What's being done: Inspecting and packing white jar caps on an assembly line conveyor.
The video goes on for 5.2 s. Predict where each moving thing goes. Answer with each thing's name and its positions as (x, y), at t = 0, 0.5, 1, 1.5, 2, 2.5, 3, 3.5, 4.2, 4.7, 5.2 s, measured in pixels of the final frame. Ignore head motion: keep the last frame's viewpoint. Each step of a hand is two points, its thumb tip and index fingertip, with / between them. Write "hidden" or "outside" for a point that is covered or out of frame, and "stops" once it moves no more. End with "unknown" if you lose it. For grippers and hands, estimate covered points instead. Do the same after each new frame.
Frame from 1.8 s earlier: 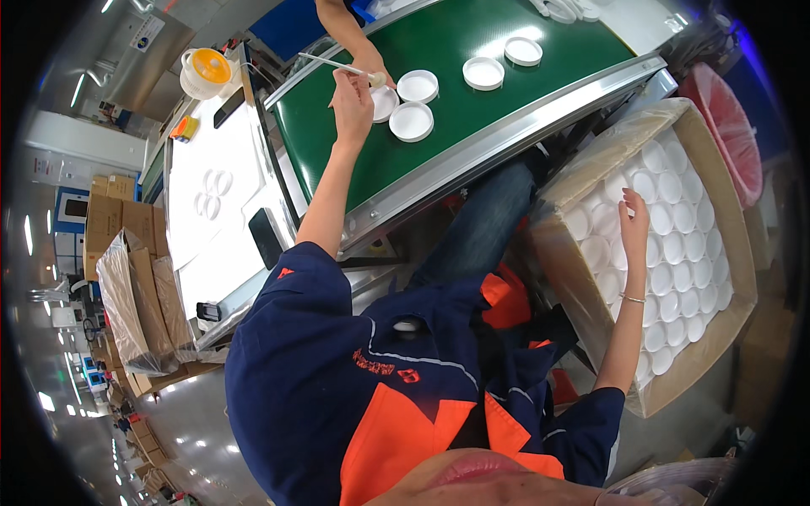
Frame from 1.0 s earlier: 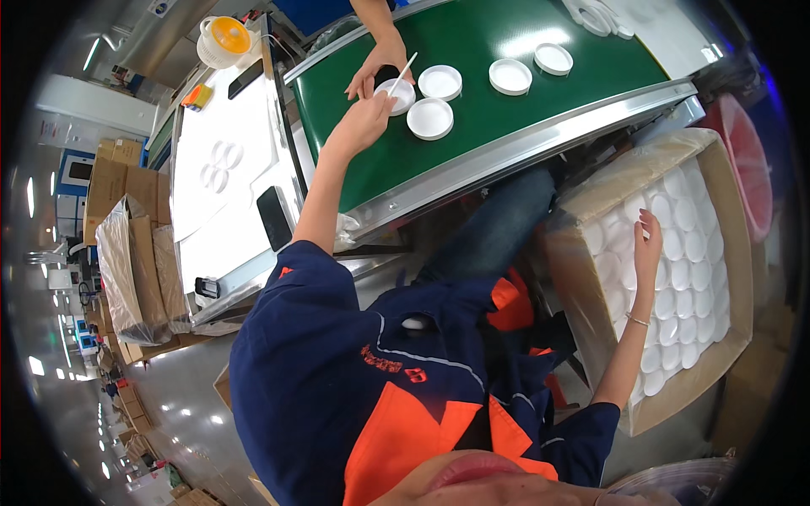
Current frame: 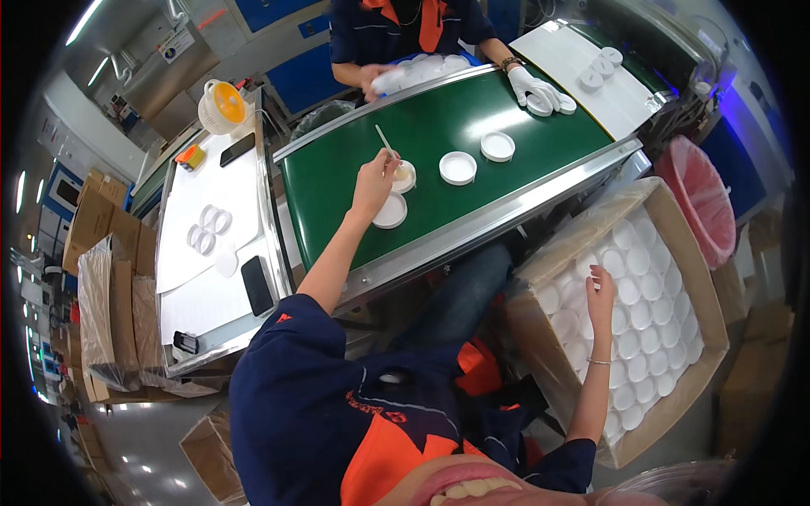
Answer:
small white-handled brush: (390, 151) (373, 145) (352, 144) (302, 177) (306, 184) (348, 192) (343, 206) (303, 205) (305, 214) (327, 191) (403, 159)
white round liner disc: hidden hidden (385, 174) (336, 209) (332, 224) (322, 227) (310, 230) (323, 230) (320, 240) (357, 225) (409, 201)
white jar cap: (390, 210) (390, 210) (390, 210) (390, 210) (390, 210) (390, 210) (350, 227) (372, 209) hidden hidden hidden
white jar cap: (458, 168) (458, 168) (458, 168) (458, 168) (458, 168) (458, 168) (458, 168) (458, 168) (458, 168) (523, 202) (603, 304)
white jar cap: (497, 147) (497, 147) (497, 147) (497, 147) (497, 147) (497, 147) (497, 147) (497, 147) (451, 160) (467, 199) (532, 275)
left hand: (397, 161)/(396, 159) (385, 156)/(384, 153) (373, 156)/(371, 154) (321, 184)/(322, 186) (319, 191)/(322, 193) (355, 209)/(357, 211) (345, 219)/(349, 216) (312, 219)/(313, 218) (317, 234)/(307, 220) (356, 214)/(362, 205) (411, 186)/(405, 186)
right hand: (590, 280)/(592, 268) (590, 281)/(591, 269) (594, 278)/(597, 265) (591, 279)/(592, 267) (592, 276)/(593, 265) (437, 238)/(431, 222) (358, 244)/(364, 191) (376, 227)/(385, 181) (428, 182)/(446, 169) (505, 204)/(494, 184) (575, 300)/(564, 262)

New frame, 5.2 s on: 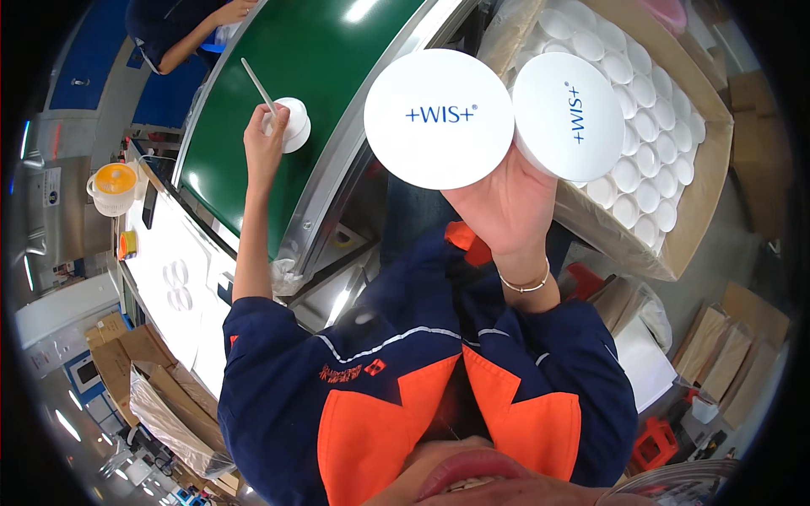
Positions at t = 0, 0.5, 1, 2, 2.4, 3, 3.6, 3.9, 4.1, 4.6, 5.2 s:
small white-handled brush: (262, 91) (282, 69) (271, 73) (306, 72) (221, 94) hidden hidden hidden hidden hidden hidden
white round liner disc: (292, 124) (308, 104) (303, 113) (287, 114) (237, 135) hidden hidden hidden hidden hidden hidden
white jar cap: (568, 116) (579, 143) (580, 152) (573, 158) (543, 125) (486, 104) (524, 131) (550, 191) (562, 214) (548, 220) (592, 289)
white jar cap: (439, 119) (433, 149) (455, 159) (523, 125) (514, 91) (453, 113) (427, 154) (475, 208) (501, 225) (488, 230) (542, 290)
left hand: (286, 108)/(284, 112) (301, 86)/(299, 88) (292, 93)/(289, 98) (303, 117)/(289, 106) (242, 125)/(231, 134) (220, 341)/(221, 343) (337, 159)/(352, 113) (527, 173)/(521, 170) (543, 196)/(546, 192) (540, 199)/(533, 205) (590, 271)/(584, 272)
right hand: (529, 119)/(481, 76) (541, 147)/(490, 95) (561, 154)/(489, 113) (562, 164)/(503, 119) (542, 120)/(485, 85) (487, 118)/(427, 97) (509, 137)/(469, 116) (521, 191)/(502, 164) (559, 222)/(544, 208) (633, 380)/(643, 392) (621, 401)/(628, 409)

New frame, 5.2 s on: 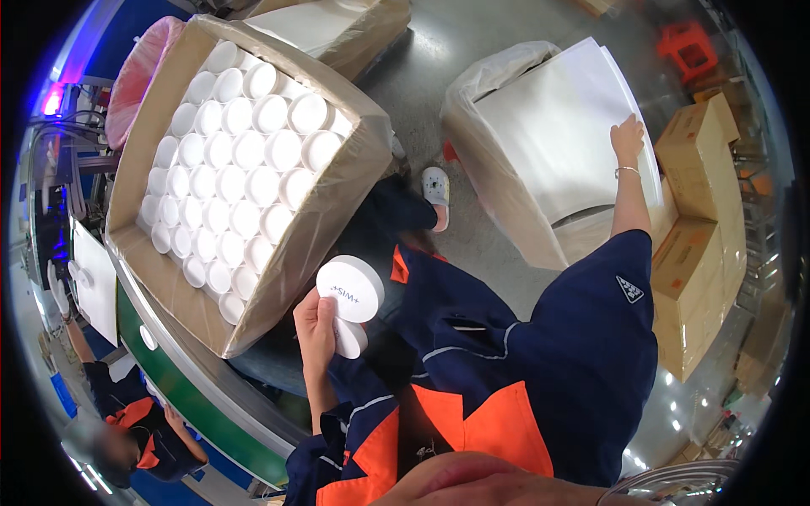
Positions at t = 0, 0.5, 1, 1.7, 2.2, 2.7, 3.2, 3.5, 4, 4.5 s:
white jar cap: (349, 288) (351, 291) (300, 324) (256, 361) (188, 337) (236, 264) (242, 271) (235, 274) (252, 265) (267, 259)
white jar cap: (348, 338) (352, 338) (330, 347) (301, 373) (234, 345) (226, 274) (228, 278) (223, 278) (241, 272) (257, 267)
white divider sheet: (563, 133) (562, 152) (413, 155) (180, 205) (192, 211) (184, 223) (176, 236) (192, 217) (174, 244) (172, 243)
left hand: (323, 295)/(338, 284) (329, 299)/(342, 291) (291, 328)/(306, 327) (252, 369)/(266, 359) (197, 350)/(203, 350) (246, 285)/(237, 275) (236, 284)/(239, 282) (228, 285)/(231, 283) (253, 279)/(252, 276) (271, 272)/(269, 267)
right hand: (617, 127)/(632, 116) (607, 127)/(605, 111) unknown

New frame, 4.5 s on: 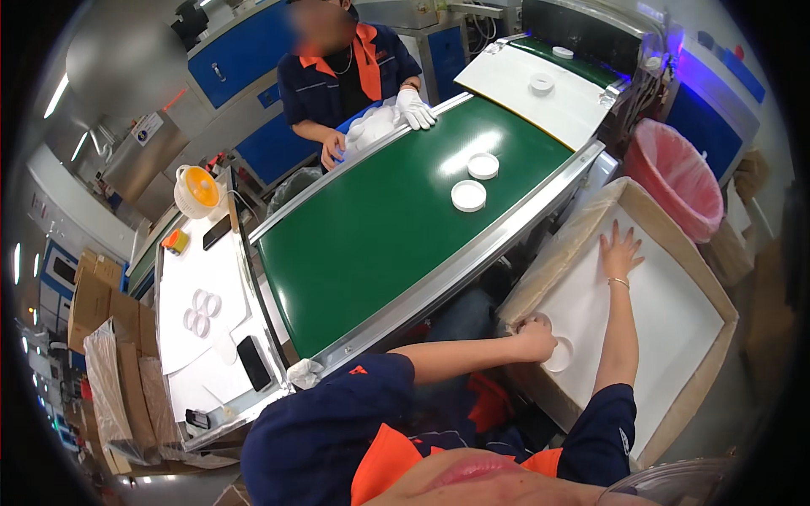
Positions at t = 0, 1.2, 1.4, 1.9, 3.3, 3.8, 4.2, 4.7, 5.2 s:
white jar cap: (468, 195) (468, 195) (468, 195) (459, 203) (565, 310) (576, 313) (582, 321) (577, 342) (616, 371)
white jar cap: (482, 166) (482, 166) (464, 168) (477, 171) (617, 351) (625, 355) (632, 364) (629, 389) (629, 384)
left hand: (544, 354)/(543, 347) (463, 194)/(480, 174) (454, 193)/(475, 173) (463, 192)/(469, 178) (559, 285)/(604, 305) (581, 302)/(622, 312) (587, 312)/(629, 321) (559, 329)/(619, 343) (617, 375)/(623, 364)
right hand: (604, 241)/(618, 223) (671, 356)/(685, 346) (672, 352)/(685, 343) (668, 364)/(681, 355) stops

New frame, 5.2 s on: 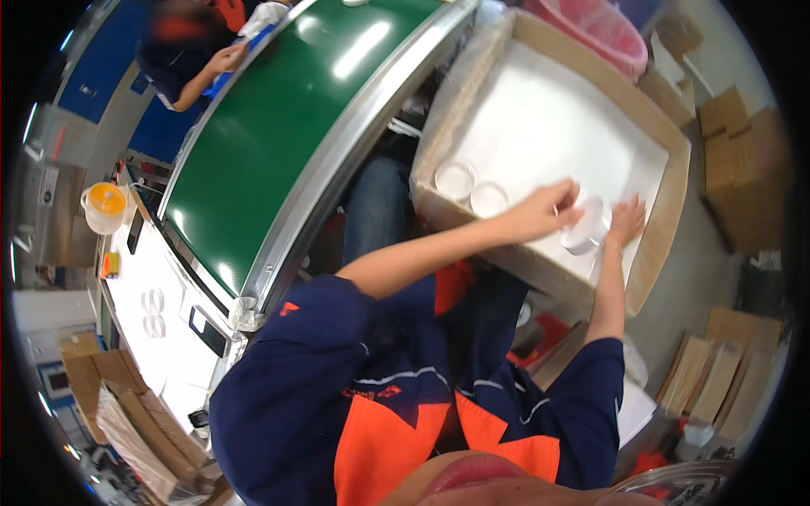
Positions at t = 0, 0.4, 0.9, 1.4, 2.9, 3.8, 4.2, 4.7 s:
white jar cap: (564, 215) (529, 207) (525, 212) hidden (543, 204) (521, 220) stops
white jar cap: (586, 228) (552, 239) stops
left hand: (568, 220)/(570, 206) (546, 221)/(548, 217) (539, 235)/(539, 233) (544, 221)/(546, 206) (497, 197)/(495, 186) (487, 199)/(471, 195) (462, 227)/(469, 214) (455, 227)/(467, 215)
right hand: (623, 202)/(636, 192) (625, 206)/(637, 196) (625, 204)/(637, 195) (620, 202)/(634, 192) (547, 206)/(554, 201) (530, 217)/(539, 205) (523, 223)/(532, 206) (472, 168)/(475, 169)

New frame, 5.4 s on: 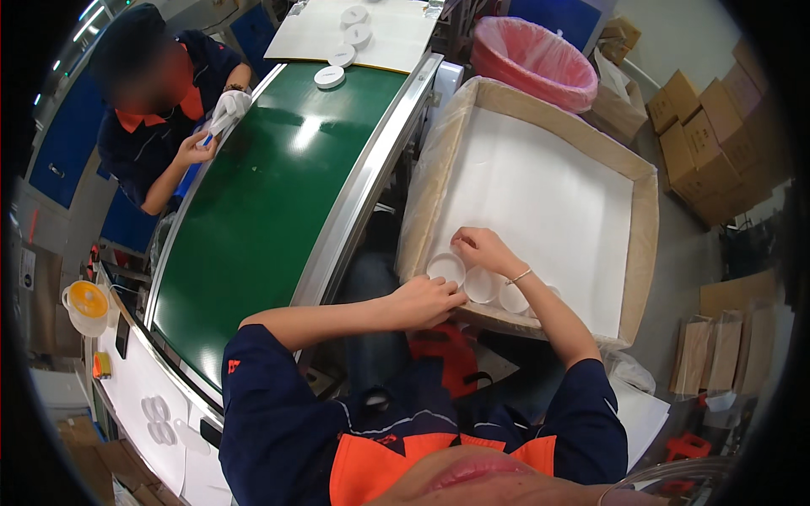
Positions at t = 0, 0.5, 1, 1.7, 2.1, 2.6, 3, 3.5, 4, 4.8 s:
white jar cap: hidden hidden (272, 181) (272, 181) (260, 202) (233, 188) (337, 208) (372, 203) (586, 298) (565, 305)
left hand: (445, 312)/(460, 298) (445, 310)/(460, 297) (446, 311)/(461, 298) (450, 312)/(463, 298) (460, 303)/(467, 295) (461, 315)/(473, 299) (467, 323)/(477, 307) (449, 316)/(456, 304) (459, 313)/(463, 300) (461, 312)/(466, 299)
right hand: (462, 242)/(457, 243) (461, 241)/(457, 242) (462, 242)/(457, 242) (452, 203)/(449, 190) (284, 214)/(273, 194) (311, 167)/(302, 168) (439, 204)/(403, 181) (457, 211)/(430, 183) (584, 296)/(591, 293) (433, 200)/(430, 175)

